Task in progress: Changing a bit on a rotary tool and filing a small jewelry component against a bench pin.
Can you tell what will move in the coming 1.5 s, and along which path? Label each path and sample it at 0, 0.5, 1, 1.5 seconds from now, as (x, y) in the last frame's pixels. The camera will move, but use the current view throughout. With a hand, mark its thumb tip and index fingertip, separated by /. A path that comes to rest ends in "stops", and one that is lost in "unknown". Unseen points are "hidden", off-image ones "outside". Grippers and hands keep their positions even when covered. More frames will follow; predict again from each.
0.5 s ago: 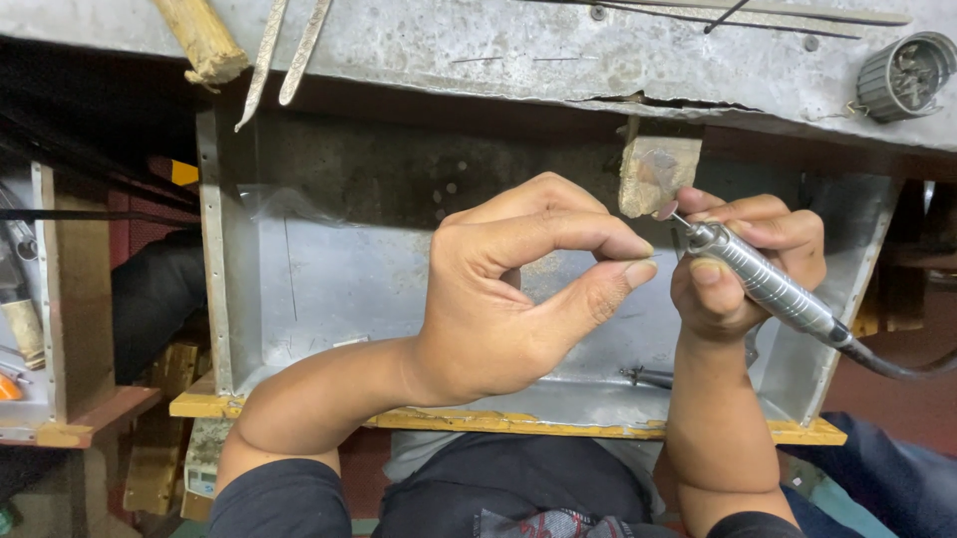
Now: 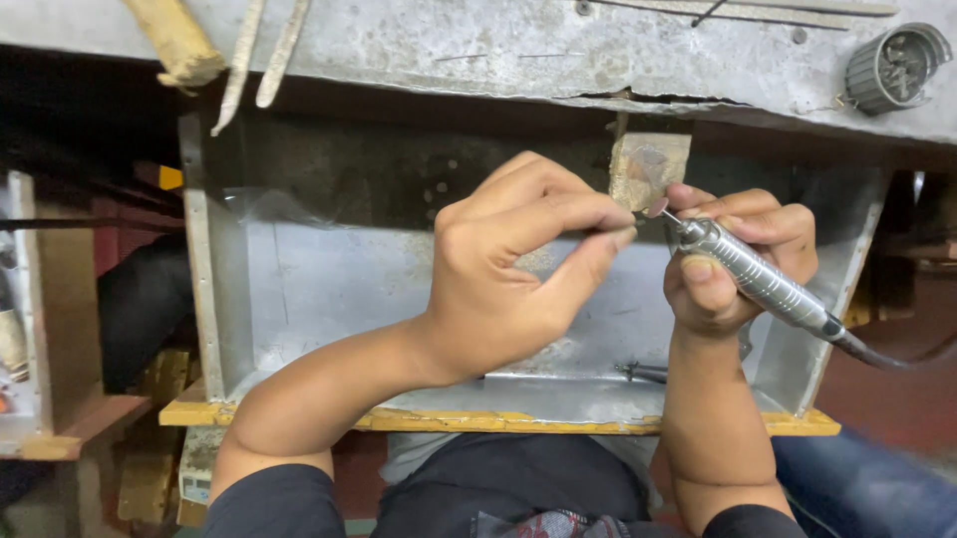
silver rotary tool handpiece with pink disc bit: (757, 278) (750, 264) (738, 258) (732, 256)
tiny metal jewelry component: (640, 217) (633, 192) (619, 182) (617, 181)
left hand: (627, 223)/(627, 220) (599, 180)/(615, 194) stops

